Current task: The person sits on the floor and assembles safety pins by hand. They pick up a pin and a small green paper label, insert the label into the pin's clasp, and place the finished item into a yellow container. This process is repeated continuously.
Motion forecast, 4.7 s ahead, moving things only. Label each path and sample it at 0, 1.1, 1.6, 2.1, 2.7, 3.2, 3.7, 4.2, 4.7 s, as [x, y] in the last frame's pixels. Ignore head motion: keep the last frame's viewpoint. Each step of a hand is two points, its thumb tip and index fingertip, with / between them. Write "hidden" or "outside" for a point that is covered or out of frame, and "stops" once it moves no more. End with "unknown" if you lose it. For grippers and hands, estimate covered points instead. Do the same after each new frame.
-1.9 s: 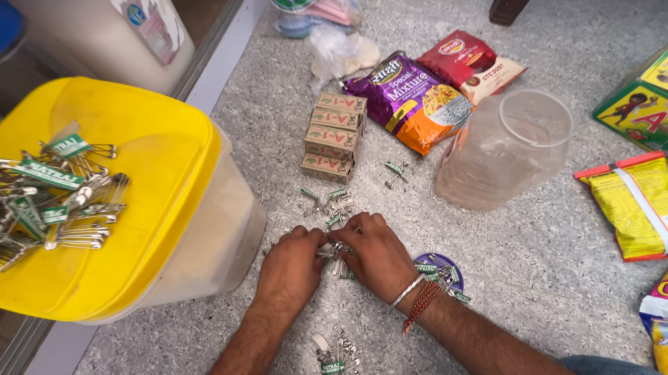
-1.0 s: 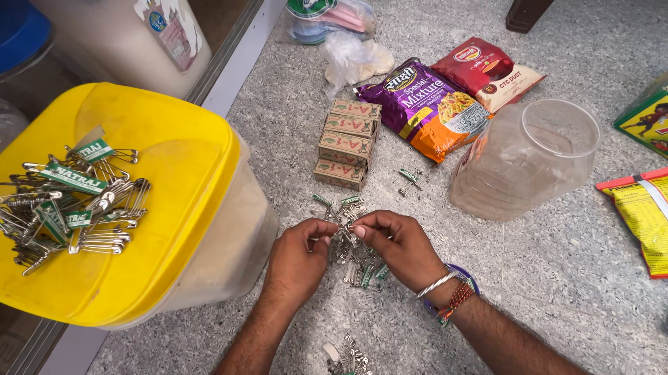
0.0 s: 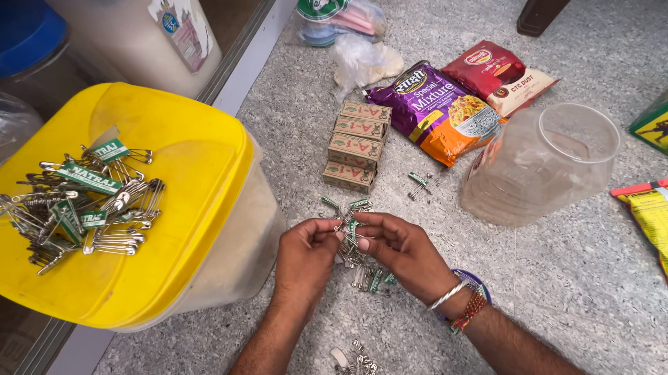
left hand: [339, 234]/[342, 226] [334, 229]/[341, 226] [344, 237]/[343, 221] [342, 240]/[340, 223] [350, 244]/[346, 229] [347, 241]/[352, 229] [347, 241]/[350, 228] [344, 247]/[345, 228] [348, 246]/[347, 223]
right hand: [360, 245]/[354, 217] [369, 237]/[362, 232] [375, 237]/[366, 230] [373, 240]/[366, 235] [372, 239]/[369, 236] [381, 231]/[373, 232] [366, 250]/[364, 230] [365, 252]/[357, 246] [372, 241]/[364, 235]

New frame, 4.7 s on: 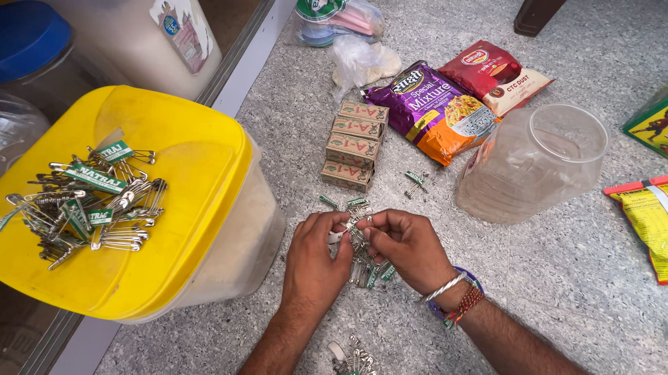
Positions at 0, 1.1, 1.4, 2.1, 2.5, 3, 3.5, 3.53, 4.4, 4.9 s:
bunch of safety pins with green label: [351, 230] [351, 236] [348, 237] [337, 219] [312, 229] [316, 228] [320, 234] [322, 235] [328, 228] [327, 226]
bunch of safety pins with green label: hidden hidden hidden hidden [354, 253] [338, 259] [354, 242] [356, 241] [363, 235] [366, 236]
left hand: [346, 239]/[345, 217] [347, 232]/[345, 226] [347, 236]/[345, 232] [325, 212]/[323, 208] [301, 206]/[307, 200] [304, 210]/[313, 196] [311, 206]/[320, 207] [317, 208]/[322, 207] [350, 239]/[345, 222] [349, 234]/[344, 217]
right hand: [370, 234]/[362, 229] [365, 241]/[368, 236] [366, 242]/[369, 238] [375, 219]/[365, 221] [364, 254]/[366, 247] [344, 264]/[335, 254] [367, 230]/[360, 231] [369, 229]/[361, 229] [369, 223]/[365, 220] [372, 224]/[361, 217]

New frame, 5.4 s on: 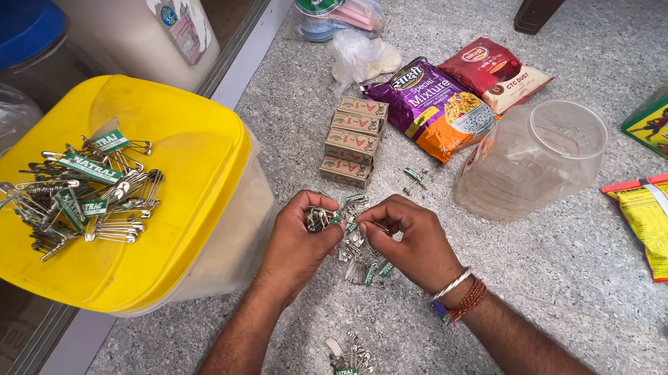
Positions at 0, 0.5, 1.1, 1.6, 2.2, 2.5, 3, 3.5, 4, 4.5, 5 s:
bunch of safety pins with green label: [323, 219] [322, 221] [322, 227] [323, 226] [328, 228] [324, 224] [332, 229] [335, 233] [339, 230] [322, 228] [335, 238]
bunch of safety pins with green label: [357, 229] [359, 236] [356, 227] [356, 233] [360, 240] [360, 233] [386, 237] [359, 243] [358, 236] stops
left hand: [344, 227]/[336, 209] [342, 229]/[334, 210] [349, 225]/[350, 221] [355, 221]/[360, 218] [362, 225]/[372, 220] [351, 220]/[358, 216] [326, 223]/[335, 201] [329, 232]/[338, 204] [343, 232]/[346, 208] [339, 224]/[338, 219] [339, 228]/[343, 223]
right hand: [365, 230]/[363, 225] [363, 240]/[365, 229] [366, 224]/[359, 219] [368, 228]/[361, 223] [372, 231]/[364, 230] [372, 221]/[366, 224] [391, 200]/[375, 209] [355, 235]/[357, 229] [359, 236]/[361, 233] [361, 233]/[363, 225] [364, 232]/[367, 230]

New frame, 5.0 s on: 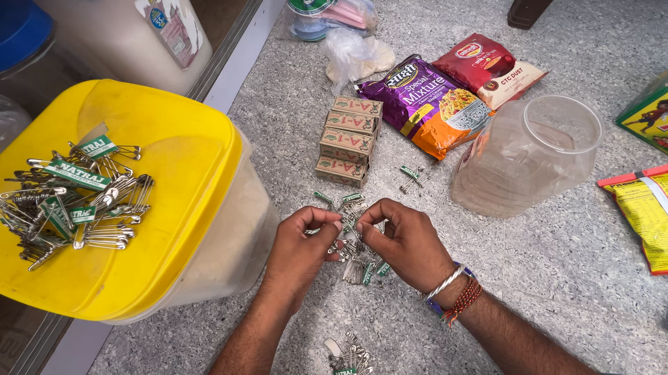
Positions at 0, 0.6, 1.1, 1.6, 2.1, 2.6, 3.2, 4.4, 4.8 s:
bunch of safety pins with green label: [332, 237] [332, 226] [329, 227] [341, 231] [322, 223] [318, 224] [331, 230] [299, 231] [301, 233]
bunch of safety pins with green label: [353, 231] [355, 226] [357, 223] [361, 227] [362, 225] [359, 229] [354, 216] [398, 238] [400, 234]
left hand: [336, 227]/[340, 222] [347, 228]/[342, 228] [337, 219]/[343, 221] [344, 220]/[354, 212] [341, 217]/[337, 213] [337, 215]/[333, 214] [338, 213]/[333, 207] [288, 209]/[304, 210] [319, 226]/[312, 234]
right hand: [362, 230]/[364, 228] [363, 228]/[363, 227] [366, 218]/[362, 221] [366, 213]/[361, 226] [370, 211]/[363, 221] [365, 217]/[352, 219] [366, 225]/[355, 216] [395, 193]/[408, 220] [391, 206]/[376, 212]

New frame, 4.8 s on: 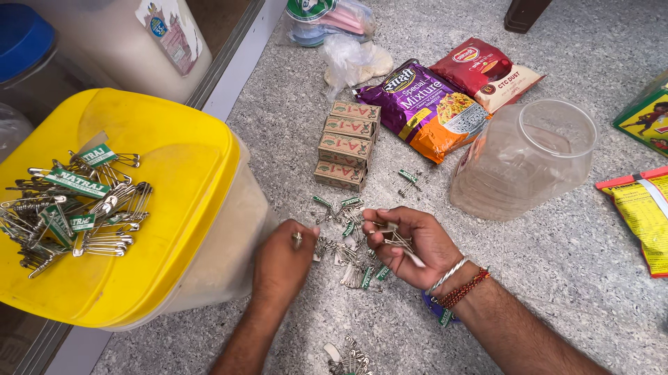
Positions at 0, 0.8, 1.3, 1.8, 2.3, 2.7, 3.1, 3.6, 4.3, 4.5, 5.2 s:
bunch of safety pins with green label: [296, 240] hidden hidden hidden hidden hidden hidden hidden [277, 276] stops
bunch of safety pins with green label: [395, 240] [347, 228] [332, 231] [350, 239] [351, 240] [342, 237] [340, 237] [354, 225] [362, 248] [342, 250] [160, 155]
left hand: [314, 233]/[308, 241] [337, 221]/[336, 229] [312, 213]/[319, 217] [308, 216]/[310, 226] [315, 253]/[305, 251] [335, 228]/[334, 239] [331, 222]/[328, 231] [347, 219]/[345, 226] [86, 156]/[61, 150] outside outside
right hand: [385, 212]/[371, 218] [360, 220]/[350, 225] [350, 237]/[343, 241] [353, 238]/[351, 238] [353, 239]/[351, 237] [349, 244]/[350, 243] [345, 249]/[346, 251] [366, 224]/[361, 229] [359, 249]/[362, 264] [334, 275]/[329, 284] [82, 161]/[122, 150]

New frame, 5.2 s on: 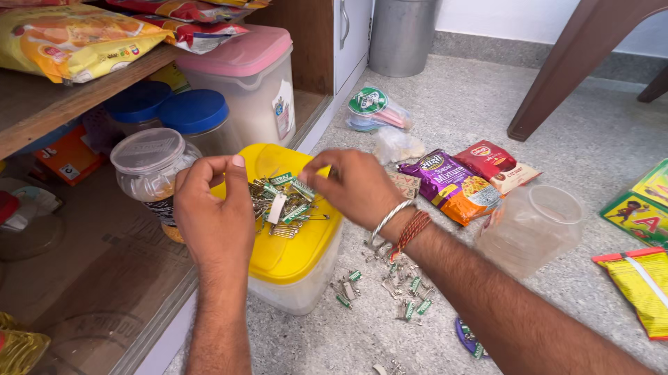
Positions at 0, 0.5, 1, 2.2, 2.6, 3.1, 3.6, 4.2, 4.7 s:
bunch of safety pins with green label: [302, 187] [297, 174] stops
few safety pins with white-backed label: hidden hidden [450, 257] [390, 268] [393, 267] [401, 264] [402, 264] [424, 249] [428, 256]
left hand: [238, 160]/[234, 168] [245, 159]/[240, 164] [404, 232]/[399, 218] [391, 269]/[389, 262] [392, 263]/[390, 257] [397, 273]/[394, 266] [395, 275]/[391, 263] [387, 269]/[390, 263] [387, 261]/[393, 259]
right hand: [308, 179]/[315, 177] [302, 136]/[282, 128] [437, 255]/[431, 244] [401, 273]/[390, 271] [402, 278]/[392, 275] [409, 269]/[403, 266] [407, 265]/[405, 267] [425, 246]/[423, 250] [429, 242]/[412, 253]

